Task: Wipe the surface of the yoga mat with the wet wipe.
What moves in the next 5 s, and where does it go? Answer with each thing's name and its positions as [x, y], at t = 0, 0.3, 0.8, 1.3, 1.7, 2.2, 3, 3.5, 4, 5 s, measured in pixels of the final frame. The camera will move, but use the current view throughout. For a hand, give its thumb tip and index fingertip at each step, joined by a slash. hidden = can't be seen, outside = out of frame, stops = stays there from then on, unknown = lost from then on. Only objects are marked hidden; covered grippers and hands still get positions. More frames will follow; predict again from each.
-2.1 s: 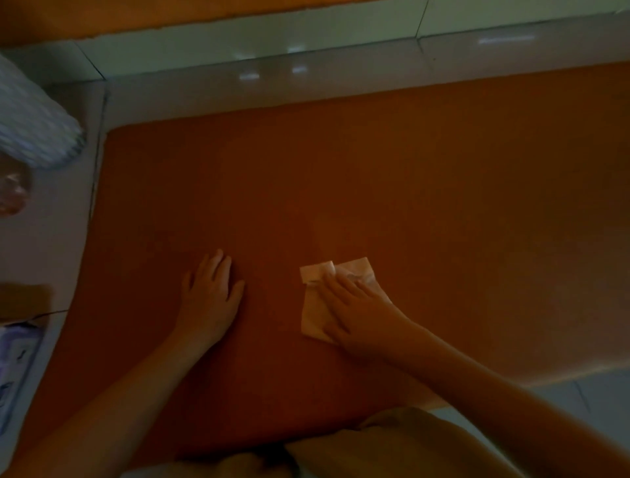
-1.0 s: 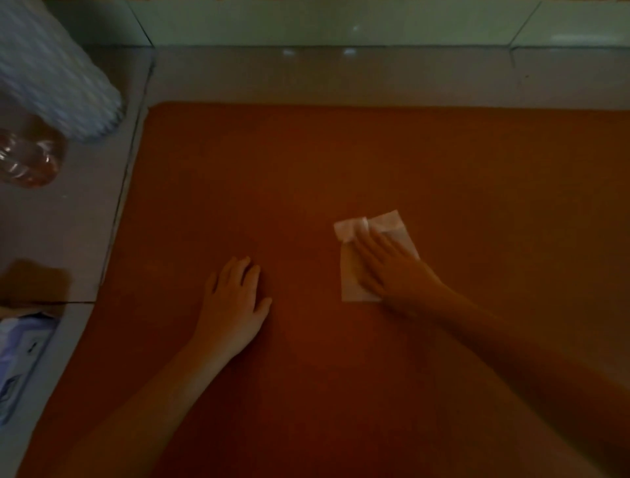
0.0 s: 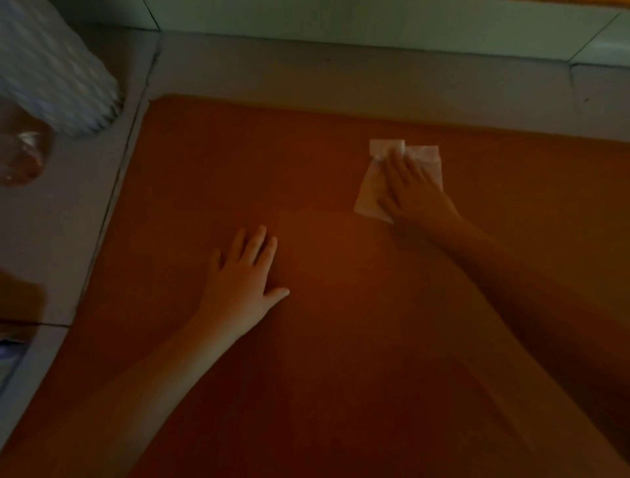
white wet wipe: [402, 182] [328, 174] [382, 230] [399, 282] [387, 322] [408, 387] outside outside outside [551, 361]
left hand: [291, 284]/[274, 228] [292, 282]/[275, 227] [291, 281]/[273, 225] [289, 282]/[271, 229] [284, 310]/[278, 263] [296, 354]/[290, 307] [328, 398]/[315, 352] [348, 390]/[319, 343] [390, 394]/[372, 341] [395, 357]/[379, 306]
right hand: [380, 189]/[386, 152] [308, 185]/[307, 146] [361, 249]/[358, 207] [381, 305]/[374, 262] [367, 343]/[360, 294] [381, 413]/[375, 348] outside/[451, 443] outside outside/[532, 447] [524, 365]/[533, 317]

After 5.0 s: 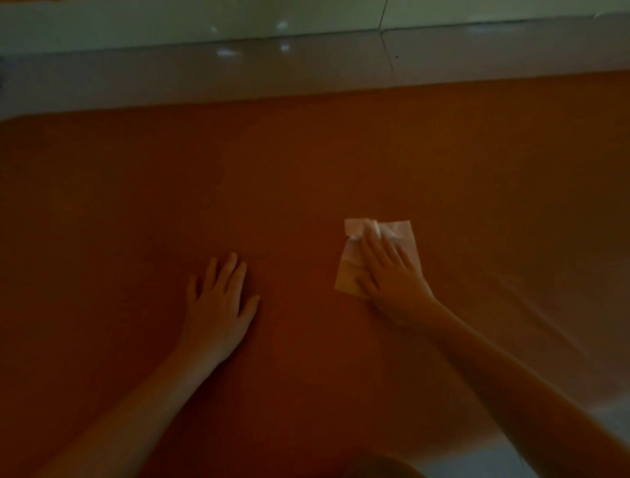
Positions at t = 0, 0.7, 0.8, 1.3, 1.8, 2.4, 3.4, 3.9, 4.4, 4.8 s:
white wet wipe: [379, 259] [323, 219] [331, 209] [317, 171] [312, 144] [353, 125] [349, 218] [348, 281] [375, 332] [391, 360]
left hand: [258, 291]/[242, 254] [247, 252]/[233, 229] [247, 253]/[234, 229] [247, 251]/[234, 232] [247, 245]/[232, 236] [247, 247]/[232, 233] [248, 257]/[238, 222] [257, 287]/[247, 249] [262, 321]/[250, 286] [272, 340]/[256, 308]
right hand: [357, 267]/[365, 230] [307, 231]/[305, 198] [315, 222]/[312, 187] [291, 175]/[299, 139] [286, 151]/[291, 120] [324, 126]/[343, 99] [317, 232]/[327, 193] [317, 300]/[316, 258] [351, 341]/[344, 301] [366, 377]/[353, 332]

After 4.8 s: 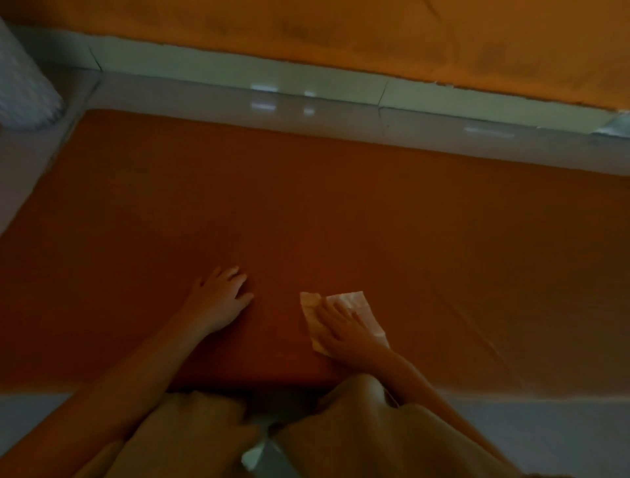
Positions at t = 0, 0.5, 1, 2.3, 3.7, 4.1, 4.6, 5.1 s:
white wet wipe: [342, 324] [384, 340] [416, 311] [408, 289] [386, 222] [380, 206] [367, 172] [384, 170]
left hand: [254, 291]/[246, 271] [262, 292]/[246, 271] [293, 282]/[275, 261] [317, 260]/[304, 240] [321, 230]/[308, 202] [323, 235]/[309, 203] [327, 242]/[310, 203] [327, 242]/[309, 203]
right hand: [320, 330]/[317, 302] [356, 356]/[359, 309] [384, 312]/[392, 283] [394, 295]/[381, 266] [373, 226]/[367, 209] [372, 215]/[362, 195] [353, 174]/[350, 157] [367, 173]/[368, 155]

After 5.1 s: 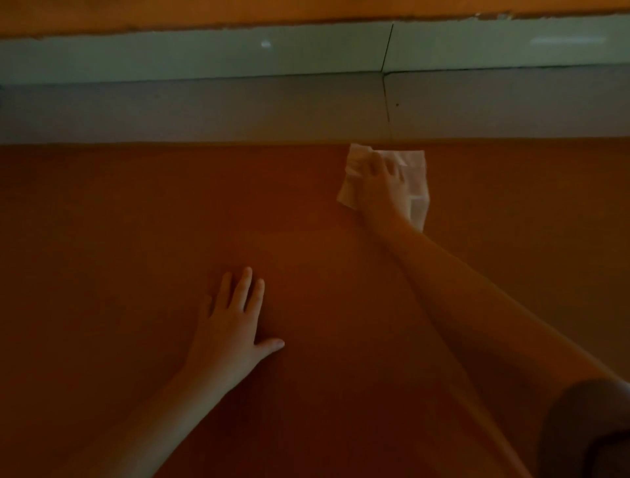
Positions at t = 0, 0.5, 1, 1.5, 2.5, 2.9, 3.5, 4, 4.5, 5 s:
white wet wipe: [387, 185] [409, 174] [429, 201] [426, 253] [425, 391] [479, 449] outside outside [610, 454] [571, 376]
left hand: [288, 334]/[261, 268] [288, 333]/[261, 268] [287, 333]/[261, 268] [289, 334]/[262, 271] [303, 417]/[288, 356] [290, 437]/[278, 381] [387, 423]/[356, 370] [386, 425]/[357, 371] [394, 414]/[375, 356] [389, 406]/[372, 354]
right hand: [361, 193]/[361, 163] [382, 174]/[401, 144] [395, 200]/[417, 172] [393, 252]/[414, 219] [385, 408]/[389, 352] [450, 472]/[440, 401] outside/[531, 444] outside/[557, 438] [577, 470]/[553, 376] [525, 380]/[539, 329]

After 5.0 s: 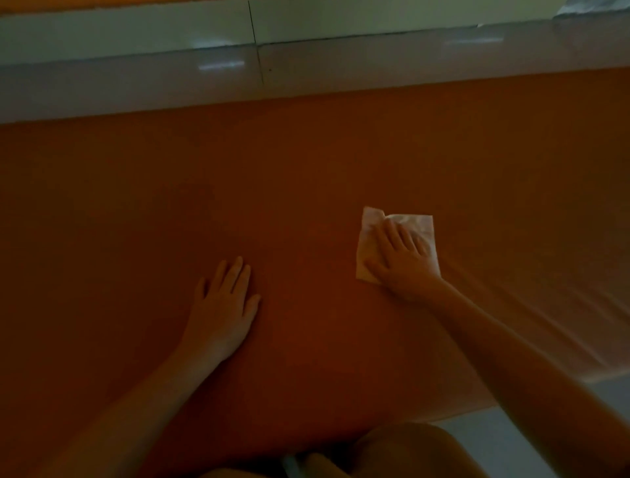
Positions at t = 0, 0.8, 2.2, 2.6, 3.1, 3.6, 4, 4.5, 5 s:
white wet wipe: [397, 249] [328, 235] [321, 124] [327, 123] [357, 147] [379, 181] [377, 224] [397, 272] [442, 311]
left hand: [258, 288]/[247, 256] [259, 288]/[248, 258] [253, 222]/[228, 184] [253, 223]/[228, 184] [274, 238]/[248, 192] [272, 237]/[245, 199] [268, 260]/[249, 225] [286, 288]/[272, 256] [287, 314]/[272, 282]
right hand: [365, 257]/[378, 223] [309, 252]/[298, 220] [298, 134]/[301, 104] [306, 132]/[308, 104] [335, 157]/[340, 130] [356, 190]/[359, 166] [355, 239]/[354, 207] [370, 283]/[372, 249] [412, 330]/[406, 296]

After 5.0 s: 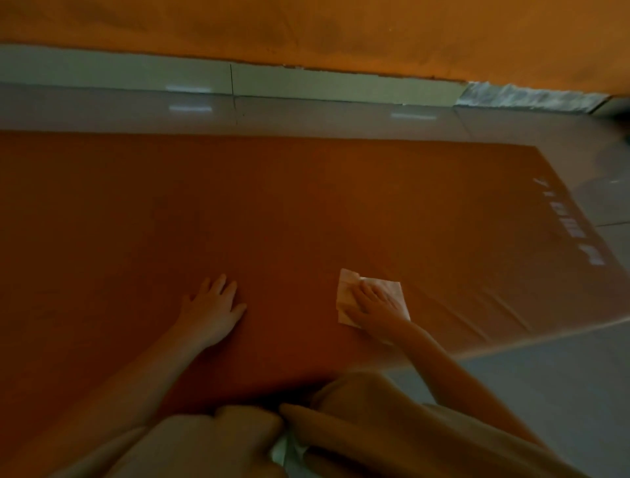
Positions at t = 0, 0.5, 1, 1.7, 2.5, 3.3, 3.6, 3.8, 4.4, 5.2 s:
white wet wipe: [372, 302] [392, 318] [413, 303] [390, 258] [363, 266] [361, 230] [349, 230] [337, 217] [339, 195] [320, 159]
left hand: [246, 301]/[235, 278] [256, 291]/[236, 274] [290, 274]/[275, 253] [289, 275]/[273, 252] [288, 277]/[274, 255] [289, 276]/[274, 254] [298, 267]/[275, 257] [293, 257]/[269, 237] [286, 229]/[265, 200] [311, 235]/[280, 205]
right hand: [348, 316]/[346, 293] [360, 328]/[367, 294] [401, 318]/[390, 282] [368, 260]/[372, 241] [345, 274]/[340, 252] [339, 237]/[342, 214] [336, 240]/[328, 216] [318, 226]/[319, 202] [326, 205]/[319, 186] [306, 164]/[305, 144]

